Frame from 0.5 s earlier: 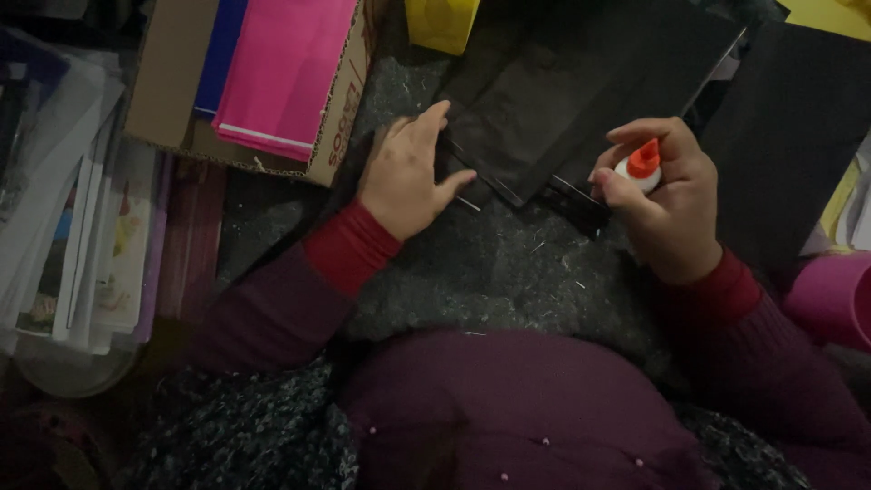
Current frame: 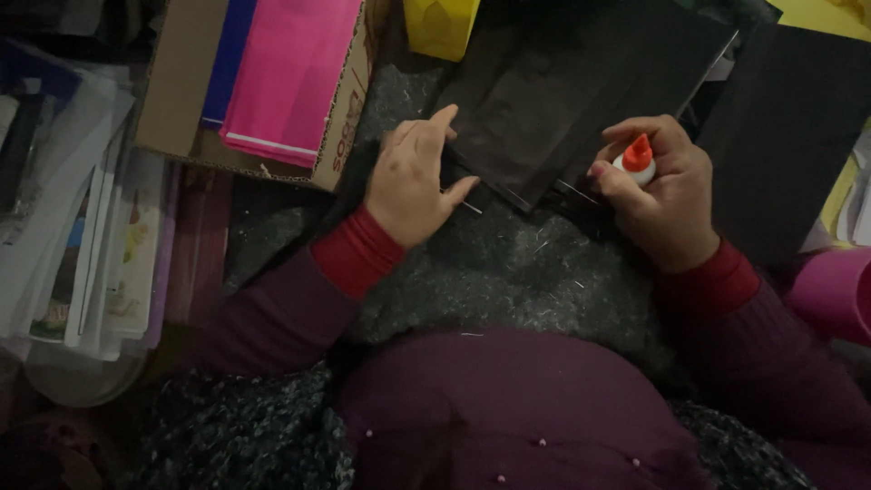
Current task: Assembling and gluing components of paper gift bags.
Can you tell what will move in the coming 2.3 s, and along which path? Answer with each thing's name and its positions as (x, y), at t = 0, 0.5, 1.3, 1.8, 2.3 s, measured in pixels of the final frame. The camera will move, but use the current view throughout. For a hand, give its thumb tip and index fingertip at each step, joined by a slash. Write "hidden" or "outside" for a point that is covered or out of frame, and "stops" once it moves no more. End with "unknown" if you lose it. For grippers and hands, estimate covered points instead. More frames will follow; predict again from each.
white glue bottle with orange cap: (634, 163) (643, 155) (624, 166) (664, 150) (633, 153)
left hand: (470, 178)/(453, 107) (501, 209)/(499, 203) (450, 157)/(438, 162) (473, 159)/(452, 125) (514, 169)/(477, 110)
right hand: (598, 170)/(611, 138) (604, 152)/(617, 128) (587, 165)/(601, 141) (622, 140)/(639, 130) (598, 158)/(617, 128)

